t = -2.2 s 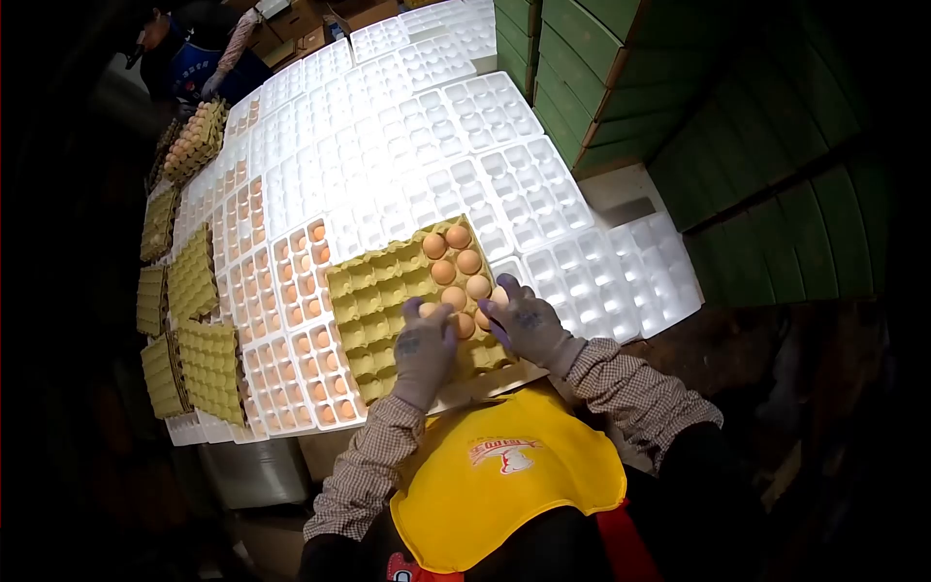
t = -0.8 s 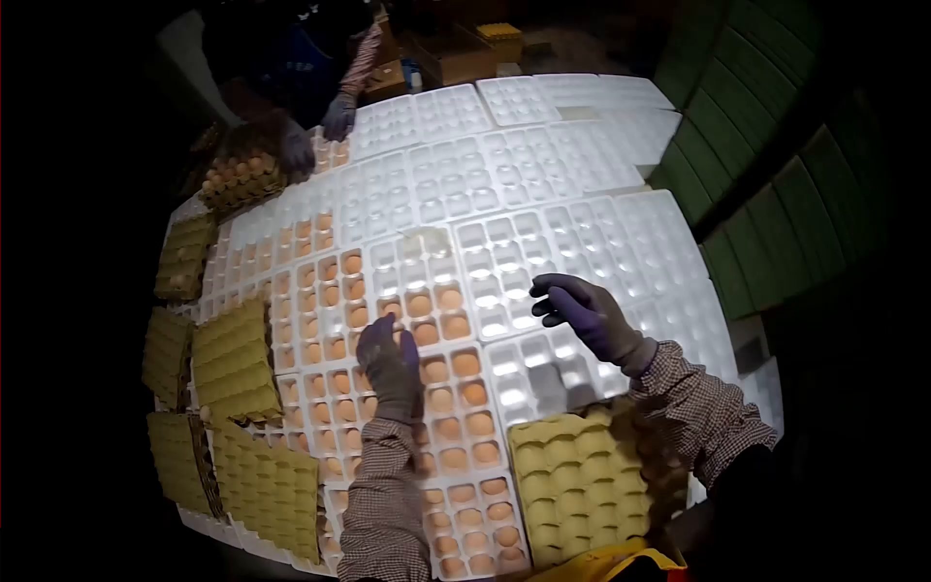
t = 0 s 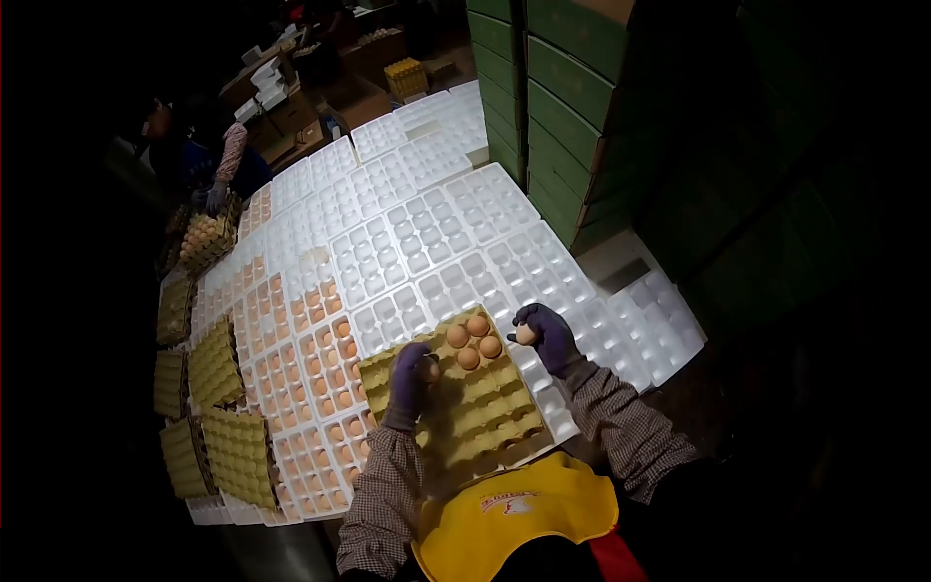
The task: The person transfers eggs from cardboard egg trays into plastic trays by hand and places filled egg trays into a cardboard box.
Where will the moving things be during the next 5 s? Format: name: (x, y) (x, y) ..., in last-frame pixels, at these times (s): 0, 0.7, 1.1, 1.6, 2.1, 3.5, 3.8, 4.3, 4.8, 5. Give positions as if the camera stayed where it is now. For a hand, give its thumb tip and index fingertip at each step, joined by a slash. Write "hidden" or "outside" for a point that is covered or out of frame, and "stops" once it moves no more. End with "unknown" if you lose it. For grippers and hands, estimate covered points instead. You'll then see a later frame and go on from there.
yellow-green cardboard egg tray: (452, 397) (452, 397) (452, 397) (452, 397) (388, 412) (290, 436) stops
yellow-green cardboard egg tray: hidden hidden hidden hidden (435, 358) (577, 356) (611, 338) (600, 334) stops
handful of brown eggs: (429, 370) (431, 325) (351, 287) (358, 283) stops
handful of brown eggs: (524, 333) (477, 308) (374, 280) (384, 270) stops
left hand: (447, 362)/(435, 344) (439, 332)/(428, 321) (351, 298)/(354, 278) (383, 269)/(381, 256) (328, 460)/(330, 454) (516, 365)/(528, 368) (558, 346)/(568, 356) (561, 353)/(561, 352) (596, 401)/(587, 382) (598, 402)/(587, 384)
right hand: (529, 317)/(520, 319) (475, 319)/(477, 305) (377, 284)/(368, 284) (464, 228)/(460, 229) (430, 418)/(430, 393) (612, 324)/(620, 313) (647, 305)/(649, 299) (635, 303)/(639, 298) stops

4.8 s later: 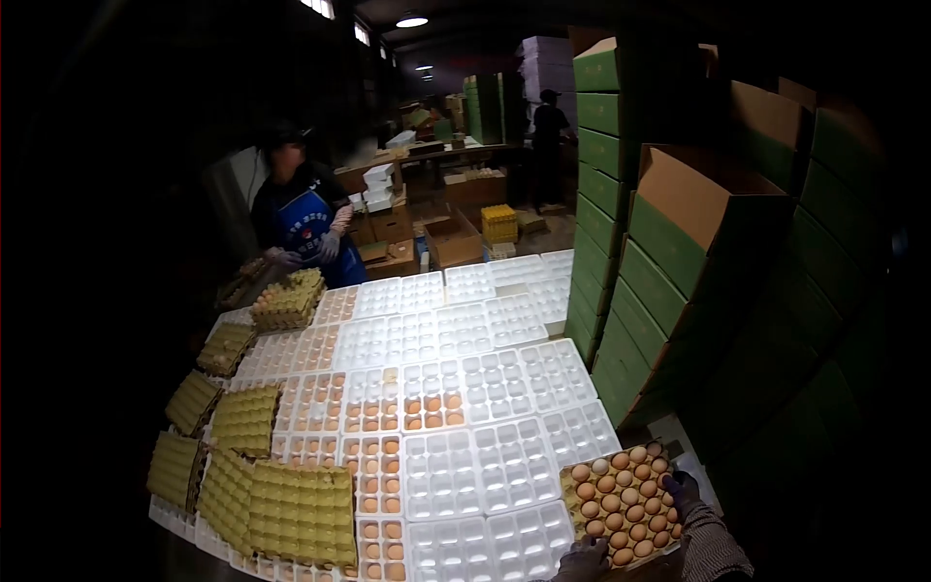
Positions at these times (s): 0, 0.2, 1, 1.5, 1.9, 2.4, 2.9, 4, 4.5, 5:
handful of brown eggs: hidden hidden (606, 544) (602, 541) (587, 518) (513, 559) (455, 577) (424, 453) stops
handful of brown eggs: hidden hidden hidden (628, 542) (647, 537) (624, 514) (619, 509) (453, 450) stops
left hand: (607, 560)/(603, 544) (608, 562)/(603, 546) (616, 566)/(608, 554) (605, 543)/(600, 533) (594, 529)/(590, 522) (517, 568)/(517, 559) (443, 569)/(457, 564) (470, 450)/(469, 444) (541, 485)/(541, 471) (604, 524)/(604, 507)
right hand: (664, 480)/(666, 479) (665, 479)/(667, 481) (645, 533)/(649, 517) (631, 562)/(629, 548) (642, 533)/(642, 527) (624, 535)/(621, 524) (610, 530)/(613, 511) (480, 448)/(481, 440) (596, 497)/(595, 489) (617, 511)/(614, 499)

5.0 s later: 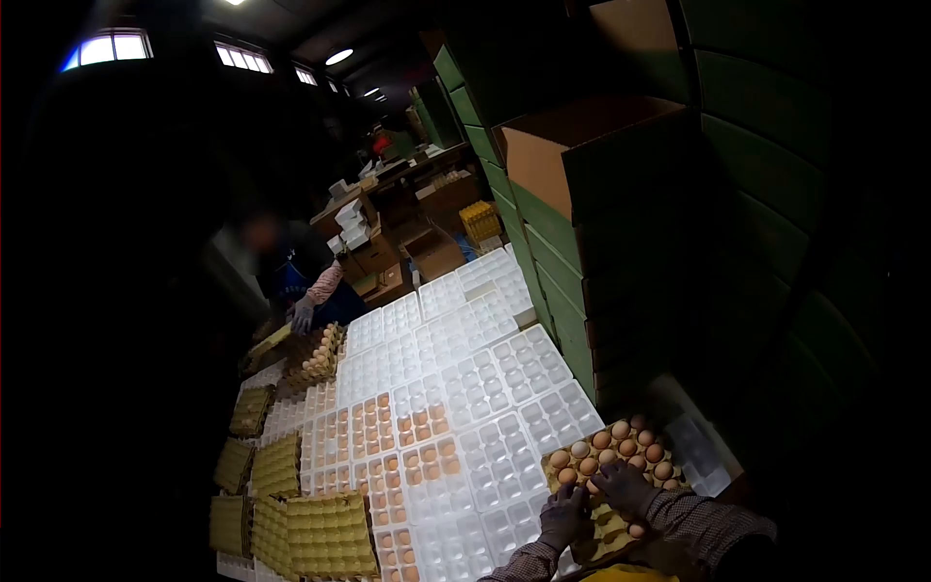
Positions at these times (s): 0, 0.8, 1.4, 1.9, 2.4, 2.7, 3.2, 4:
handful of brown eggs: (576, 486) (561, 463) (520, 469) (416, 494) (425, 501) stops
handful of brown eggs: (607, 469) (589, 457) (581, 437) (455, 489) stops
handful of brown eggs: hidden hidden hidden hidden hidden (628, 522) (601, 524) (616, 485)
handful of brown eggs: hidden hidden hidden hidden hidden (664, 516) (651, 516) (643, 467)
left hand: (587, 509)/(584, 492) (565, 473)/(563, 460) (526, 474)/(513, 466) (421, 496)/(409, 486) (415, 504)/(414, 495) (643, 537)/(641, 522) (616, 521)/(602, 513) (638, 499)/(623, 490)
right hand: (600, 494)/(593, 482) (582, 474)/(578, 470) (568, 459)/(568, 442) (449, 498)/(441, 484) (509, 498)/(509, 487) (655, 533)/(653, 519) (659, 529)/(654, 522) (649, 487)/(644, 475)

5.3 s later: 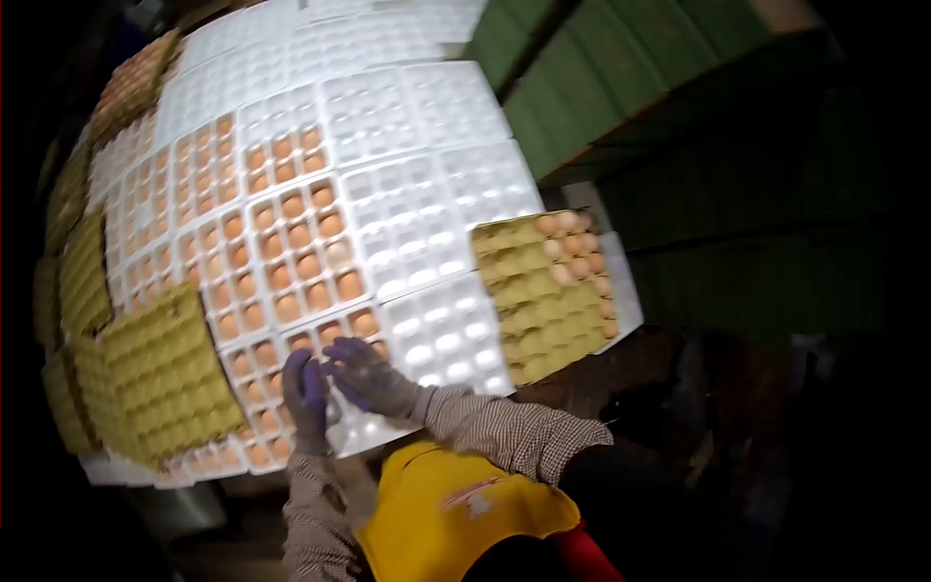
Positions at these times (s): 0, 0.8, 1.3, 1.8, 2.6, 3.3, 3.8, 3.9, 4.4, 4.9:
handful of brown eggs: hidden (545, 253) (528, 246) (519, 220) (337, 416) hidden hidden hidden hidden hidden
handful of brown eggs: hidden (544, 238) (524, 228) (567, 298) (378, 403) hidden hidden hidden hidden hidden
handful of brown eggs: hidden hidden hidden (589, 240) (589, 240) (589, 253) (575, 235) (548, 222) (547, 215) (402, 314)
handful of brown eggs: hidden hidden hidden (608, 305) (608, 305) (609, 323) (608, 299) (583, 270) (577, 288) (472, 324)
left hand: (309, 368)/(307, 355) (582, 277)/(578, 267) (564, 257)/(555, 246) (559, 238)/(535, 220) (353, 446)/(332, 421) (604, 290)/(620, 287) (604, 237)/(608, 230) (573, 238)/(579, 234) (592, 222)/(595, 212) (439, 340)/(434, 304)
right hand: (342, 380)/(330, 365) (569, 252)/(569, 240) (541, 227)/(545, 212) (607, 278)/(584, 286) (364, 446)/(349, 429) (621, 324)/(624, 317) (625, 292)/(629, 288) (609, 272)/(613, 267) (606, 290)/(614, 275) (507, 343)/(506, 313)

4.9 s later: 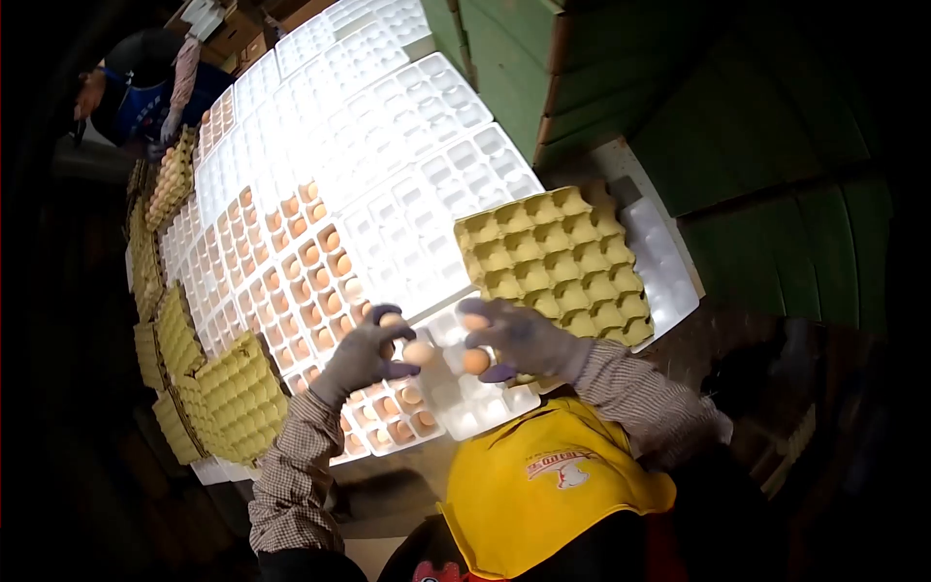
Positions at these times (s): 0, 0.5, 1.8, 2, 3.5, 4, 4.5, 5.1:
yellow-green cardboard egg tray: (556, 276) (556, 276) (239, 394) (235, 398) (246, 396) stops
handful of brown eggs: (403, 339) (425, 352) (434, 354) stops
handful of brown eggs: (476, 340) (474, 321) stops
left hand: (414, 370)/(410, 336) (436, 362)/(418, 341) (274, 438)/(280, 443) (271, 437)/(279, 448) (293, 424)/(295, 418) (297, 426)/(291, 421) (303, 432)/(290, 428) (328, 446)/(278, 444)
right hand: (483, 370)/(473, 342) (444, 320)/(431, 305) (467, 334)/(463, 307) (467, 328)/(465, 299) (590, 317)/(601, 298) (574, 311)/(606, 284) (567, 318)/(602, 285) (556, 327)/(609, 281)

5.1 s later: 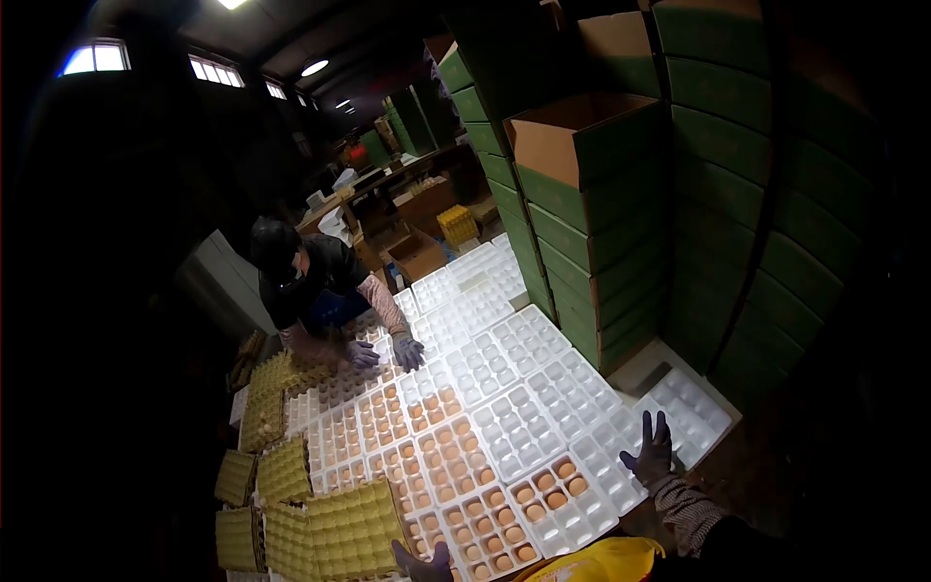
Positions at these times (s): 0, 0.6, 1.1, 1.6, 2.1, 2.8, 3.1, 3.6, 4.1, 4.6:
left hand: (445, 546)/(396, 543) (510, 550)/(457, 541) (508, 562)/(489, 528) outside unknown
right hand: (622, 456)/(648, 413) (596, 458)/(611, 437) (621, 556)/(649, 542) outside unknown

